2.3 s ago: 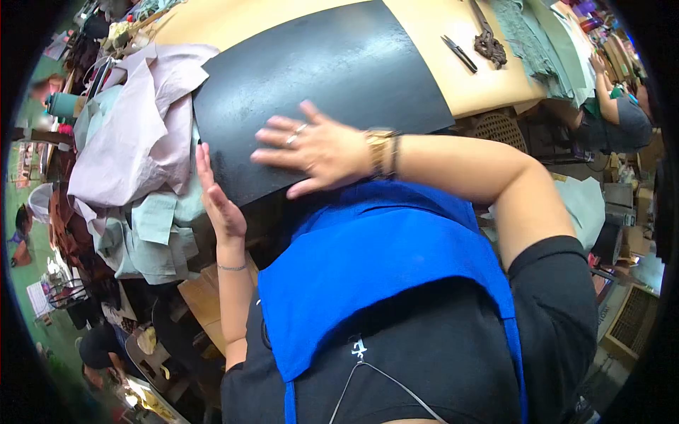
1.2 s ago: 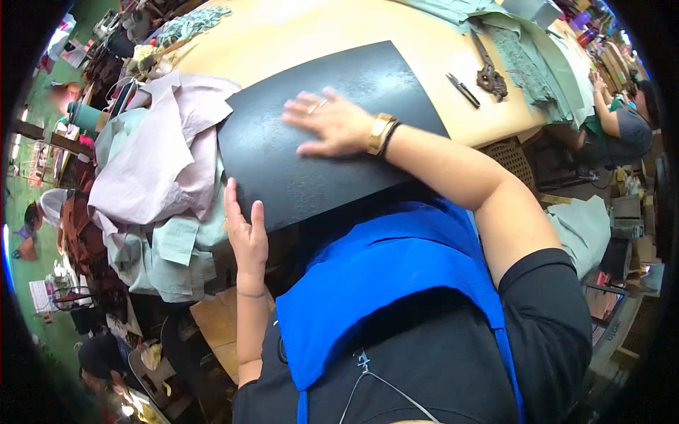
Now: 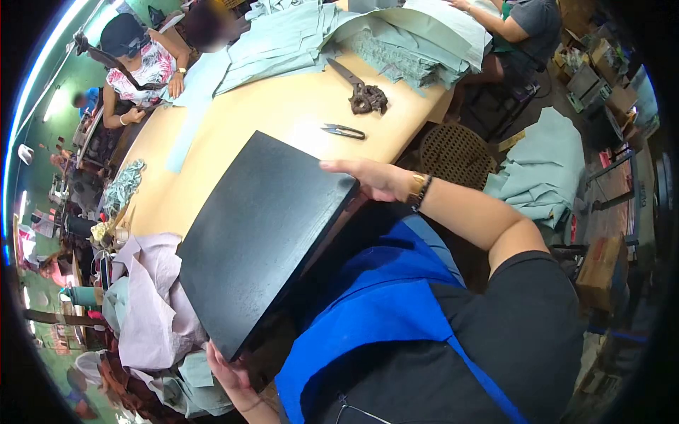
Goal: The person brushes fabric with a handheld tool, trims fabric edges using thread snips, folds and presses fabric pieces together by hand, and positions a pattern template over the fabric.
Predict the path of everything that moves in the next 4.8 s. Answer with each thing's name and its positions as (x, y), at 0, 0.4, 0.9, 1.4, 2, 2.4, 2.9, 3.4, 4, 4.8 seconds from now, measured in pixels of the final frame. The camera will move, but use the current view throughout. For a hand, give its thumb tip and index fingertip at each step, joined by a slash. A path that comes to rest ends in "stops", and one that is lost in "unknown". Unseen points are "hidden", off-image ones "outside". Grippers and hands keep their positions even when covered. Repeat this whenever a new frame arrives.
large black cutting board: (263, 233) (260, 204) (317, 59) (342, 62) (334, 65) stops
black thread snips: (344, 131) (344, 131) (344, 131) (344, 131) (344, 131) (350, 125) (308, 156) (233, 348) (204, 381) hidden
pile of mint green fabric pieces: (186, 384) (186, 384) (186, 384) (186, 384) (186, 384) (186, 384) (186, 384) (210, 374) (179, 380) (189, 386)
left hand: (213, 345)/(215, 332) (210, 306)/(222, 304) (252, 112)/(259, 122) (297, 90)/(301, 111) (299, 171)/(280, 148) (298, 278)/(280, 250) (288, 315)/(276, 297) (225, 387)/(225, 366) (163, 389)/(162, 378) (225, 388)/(214, 381)
right hand: (324, 173)/(324, 174) (313, 140)/(313, 144) (388, 16)/(388, 23) (407, 29)/(413, 33) (353, 129)/(349, 116) (359, 131)/(348, 120) (299, 162)/(290, 162) (233, 354)/(222, 350) (200, 383)/(198, 381) (205, 394)/(200, 397)

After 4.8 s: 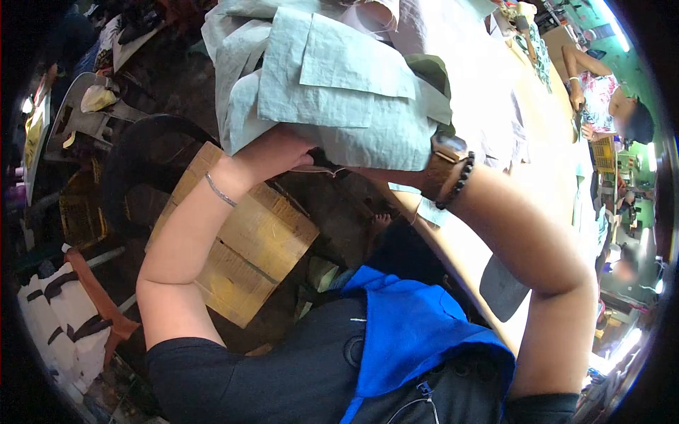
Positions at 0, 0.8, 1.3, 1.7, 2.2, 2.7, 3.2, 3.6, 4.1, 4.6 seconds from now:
pile of mint green fabric pieces: (318, 90) (326, 101) (354, 116) (363, 129) (393, 141) (388, 147) (385, 178) (378, 182) (373, 151) (384, 156)
left hand: (307, 164)/(311, 132) (293, 158)/(289, 114) (340, 146)/(343, 87) (371, 154)/(385, 110) (327, 155)/(342, 131) (314, 174)/(325, 141) (309, 167)/(322, 132) (312, 159)/(328, 120) (304, 149)/(321, 115) (288, 192)/(286, 175)
right hand: (331, 155)/(314, 130) (286, 164)/(267, 138) (337, 163)/(310, 132) (356, 112)/(319, 88) (359, 124)/(330, 68) (381, 127)/(353, 70) (315, 172)/(277, 128) (301, 186)/(262, 152) (296, 192)/(263, 165) (321, 202)/(296, 178)

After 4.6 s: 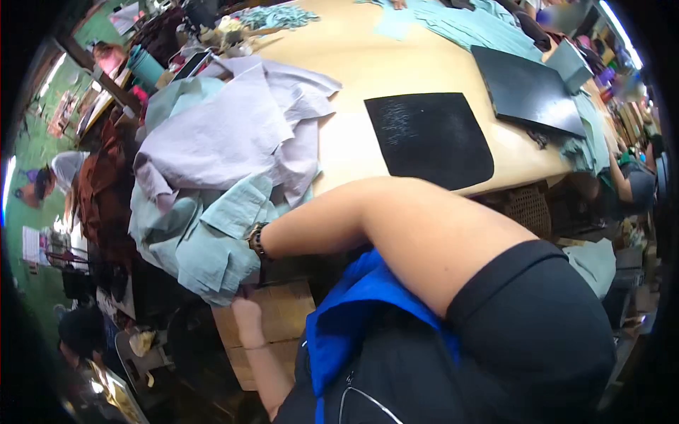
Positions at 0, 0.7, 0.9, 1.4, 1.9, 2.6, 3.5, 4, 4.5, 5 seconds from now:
pile of mint green fabric pieces: (207, 242) (256, 224) (256, 224) (256, 224) (256, 224) (226, 240) (234, 225) (225, 219) stops
left hand: (248, 284)/(241, 277) (417, 193)/(398, 154) (413, 183)/(395, 150) (388, 157)/(386, 159) (207, 138)/(198, 145) (145, 246)/(154, 237) (128, 218)/(137, 219) (127, 203)/(136, 205) (128, 195)/(136, 198) (129, 190)/(137, 192)
right hand: (240, 276)/(225, 277) (477, 176)/(486, 135) (474, 174)/(482, 135) (463, 162)/(468, 127) (463, 165)/(466, 127) (463, 162)/(465, 127) (435, 157)/(432, 129) (436, 156)/(434, 129) unknown

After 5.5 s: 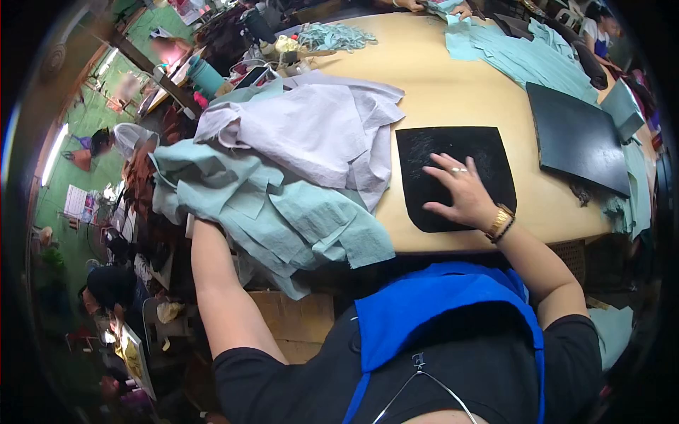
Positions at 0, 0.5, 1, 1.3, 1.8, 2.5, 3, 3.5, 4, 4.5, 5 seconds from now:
pile of mint green fabric pieces: (265, 212) (258, 220) (241, 213) (239, 218) (244, 214) (284, 222) stops
lilac fabric piece: (377, 132) (377, 132) (377, 132) (377, 132) (377, 132) (377, 132) (386, 117) (396, 121) (495, 153) (496, 151) (502, 152)
beige cardboard pattern template: (190, 225) hidden hidden hidden (155, 221) (147, 186) (531, 128) (598, 149) (614, 144) stops
left hand: (193, 174)/(202, 176) (153, 187)/(156, 186) (163, 185)/(166, 186) (175, 191)/(179, 193) (133, 220)/(136, 218) (91, 269)/(94, 259) (411, 160)/(393, 130) (399, 148)/(397, 141) (466, 187)/(465, 154) (513, 223)/(508, 187) (492, 201)/(488, 177)
right hand: (430, 207)/(429, 168) (351, 242)/(334, 199) (271, 267)/(227, 246) (261, 226)/(251, 208) (258, 212)/(264, 195) (284, 226)/(272, 175) (559, 173)/(558, 164) (584, 183)/(596, 162) (519, 187)/(525, 161) (522, 188)/(519, 165) (545, 149)/(542, 140)

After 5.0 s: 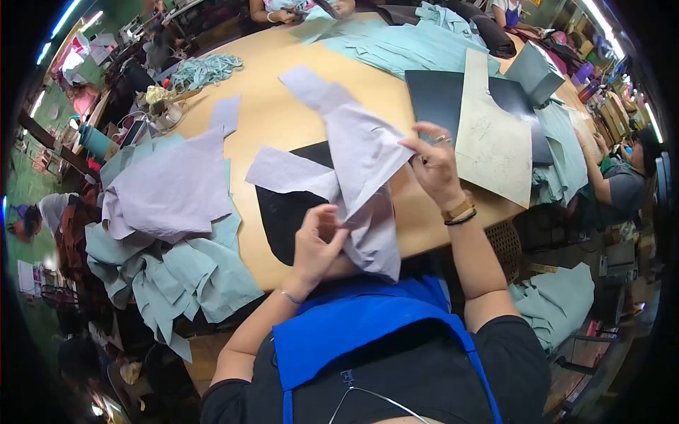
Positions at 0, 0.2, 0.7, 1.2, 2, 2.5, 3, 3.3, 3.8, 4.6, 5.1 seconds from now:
lilac fabric piece: (355, 170) (332, 199) (324, 165) (226, 15) (334, 194) (338, 197) (307, 186) (307, 186) (336, 192) (340, 191) (251, 109)
beige cardboard pattern template: (493, 138) (493, 138) (493, 138) (493, 138) (493, 138) (494, 145) (393, 186) (263, 242) (215, 247) (213, 256) (295, 277)
left hand: (347, 230)/(337, 205) (278, 223)/(277, 212) (194, 198)/(196, 194) (130, 32)/(123, 20) (260, 263)/(269, 251) (278, 272)/(264, 256) (292, 193)/(311, 182) (271, 180)/(299, 173) (228, 205)/(241, 185) (249, 191)/(272, 179) (289, 195)/(303, 179)
right hand: (411, 153)/(404, 144) (402, 150)/(404, 144) (445, 54)/(432, 39) outside (441, 212)/(437, 205) (525, 186)/(526, 183) (440, 229)/(445, 196) (400, 231)/(393, 201) (401, 207)/(409, 180) (375, 237)/(379, 202) (314, 258)/(299, 238)

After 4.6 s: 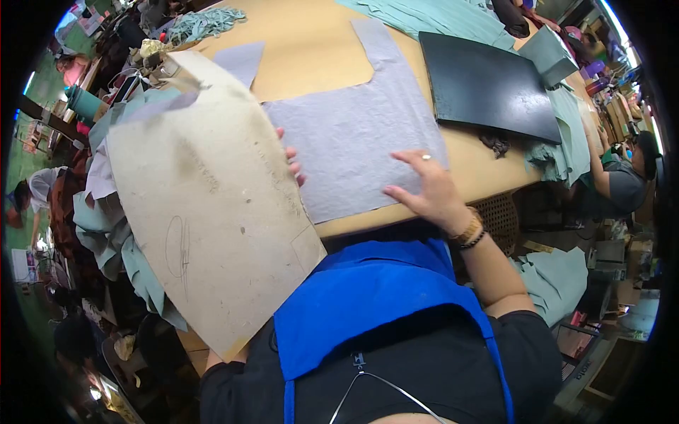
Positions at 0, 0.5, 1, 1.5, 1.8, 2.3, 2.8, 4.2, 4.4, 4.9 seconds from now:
pile of mint green fabric pieces: (117, 249) (117, 249) (117, 249) (117, 249) (117, 249) (117, 249) (117, 249) (117, 249) (117, 249) (154, 248)
lilac fabric piece: (350, 143) (259, 51) stops
beige cardboard pattern template: (212, 207) (328, 222) (338, 121) (335, 135) (331, 132) (342, 142) (329, 149) (351, 150) (351, 151) (309, 154)
left hand: (254, 136)/(279, 124) (304, 137)/(317, 123) (222, 123)/(211, 123) (239, 153)/(220, 147) (238, 154)/(218, 146) (238, 153)/(217, 148) (239, 164)/(216, 144) (231, 214)/(220, 193) (231, 214)/(220, 194) (217, 230)/(212, 217)
right hand: (390, 191)/(395, 155) (330, 209)/(312, 187) (432, 102)/(431, 89) (419, 122)/(434, 101) (417, 124)/(431, 104) (412, 125)/(426, 114) (411, 125)/(424, 114) (421, 123)/(427, 110) stops

